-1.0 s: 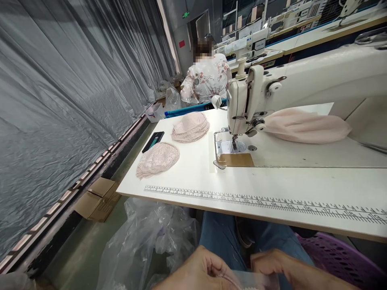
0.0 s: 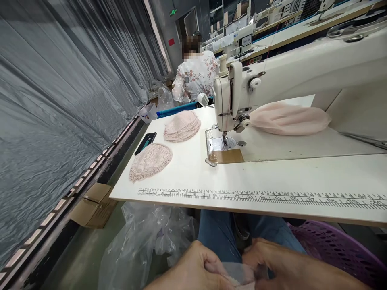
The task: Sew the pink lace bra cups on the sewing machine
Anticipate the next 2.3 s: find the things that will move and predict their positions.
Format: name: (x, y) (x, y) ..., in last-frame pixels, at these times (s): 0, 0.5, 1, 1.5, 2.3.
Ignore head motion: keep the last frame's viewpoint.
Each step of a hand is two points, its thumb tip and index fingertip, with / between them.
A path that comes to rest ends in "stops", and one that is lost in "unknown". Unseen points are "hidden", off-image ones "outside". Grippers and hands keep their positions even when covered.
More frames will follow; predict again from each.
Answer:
left hand: outside outside/(218, 289) outside/(234, 289) outside outside
right hand: outside/(253, 289) outside outside outside outside

